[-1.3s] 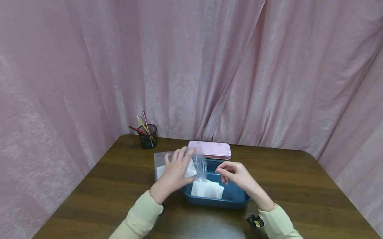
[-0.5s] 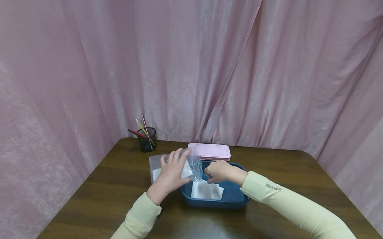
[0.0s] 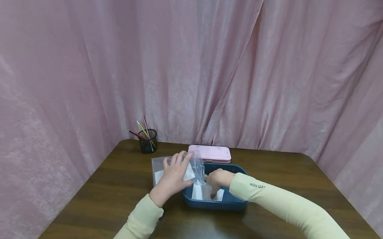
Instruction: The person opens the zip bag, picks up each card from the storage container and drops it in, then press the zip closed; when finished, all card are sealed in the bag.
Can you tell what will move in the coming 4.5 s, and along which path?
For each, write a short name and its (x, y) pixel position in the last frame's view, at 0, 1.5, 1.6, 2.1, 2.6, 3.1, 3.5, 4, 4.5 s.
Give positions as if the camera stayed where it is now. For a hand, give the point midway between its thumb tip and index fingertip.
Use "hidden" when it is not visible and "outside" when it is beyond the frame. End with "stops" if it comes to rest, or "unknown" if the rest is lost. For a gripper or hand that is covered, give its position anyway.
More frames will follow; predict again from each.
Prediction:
white paper card: (206, 192) (210, 182) (211, 181) (215, 178) (220, 179) (222, 175) (221, 173) (213, 176) (206, 180)
left hand: (192, 167) (191, 169) (191, 169) (191, 169) (191, 169) (191, 169) (192, 170) (196, 172) (199, 174)
right hand: (205, 187) (214, 174) (215, 173) (220, 170) (226, 170) (230, 168) (229, 167) (221, 169) (213, 173)

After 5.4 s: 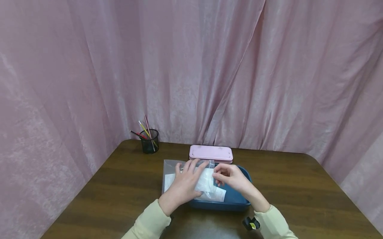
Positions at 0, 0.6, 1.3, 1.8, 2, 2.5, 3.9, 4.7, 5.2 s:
clear plastic zip bag: (189, 178) (190, 179) (187, 177) (186, 177) (185, 177) (183, 176) hidden (181, 174) (181, 174)
white paper card: (211, 195) (211, 195) (211, 195) (211, 195) (211, 195) (211, 195) (212, 185) (215, 177) (219, 173)
right hand: (210, 174) (206, 177) (215, 167) (217, 165) (215, 173) (212, 189) (218, 181) (220, 171) (224, 169)

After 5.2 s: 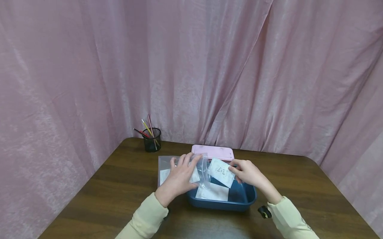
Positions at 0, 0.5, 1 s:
right hand: (226, 169) (235, 168) unknown

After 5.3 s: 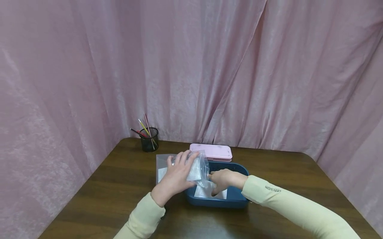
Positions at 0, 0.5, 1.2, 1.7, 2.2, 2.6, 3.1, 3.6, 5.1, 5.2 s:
white paper card: (211, 191) (210, 190) (215, 188) (219, 183) (222, 179) (222, 174) (224, 167) (225, 159) (204, 167) (204, 167)
right hand: (207, 186) (208, 188) (213, 183) (218, 174) (221, 171) (225, 168) (228, 166) (229, 158) (212, 166) (212, 165)

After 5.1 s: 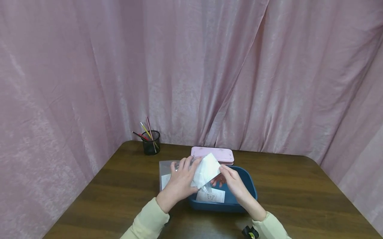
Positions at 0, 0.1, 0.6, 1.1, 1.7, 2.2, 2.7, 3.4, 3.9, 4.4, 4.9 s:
white paper card: (206, 171) (206, 171) (206, 168) (200, 168) (190, 173) hidden hidden hidden hidden hidden hidden
white paper card: (211, 195) (211, 195) (211, 195) (211, 195) (211, 195) (211, 195) (211, 195) (211, 195) (215, 191) (220, 182) (220, 181)
right hand: (213, 169) (214, 168) (215, 168) (211, 166) (209, 172) (216, 171) (208, 186) (211, 194) (216, 184) (223, 176) (222, 174)

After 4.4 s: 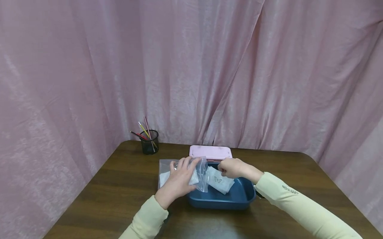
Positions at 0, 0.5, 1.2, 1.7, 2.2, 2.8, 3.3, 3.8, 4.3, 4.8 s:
clear plastic zip bag: hidden hidden (183, 176) (183, 176) (183, 176) (185, 177) (187, 178) (187, 179) (190, 180) (191, 181)
white paper card: (219, 180) (219, 179) (222, 168) (223, 170) (224, 178) (218, 182) (213, 185) (211, 185) (207, 183) (205, 184)
white paper card: (218, 183) (215, 187) (220, 192) stops
right hand: (222, 174) (221, 172) (225, 165) (229, 170) (231, 174) (224, 176) (219, 178) (219, 180) (217, 179) (215, 181)

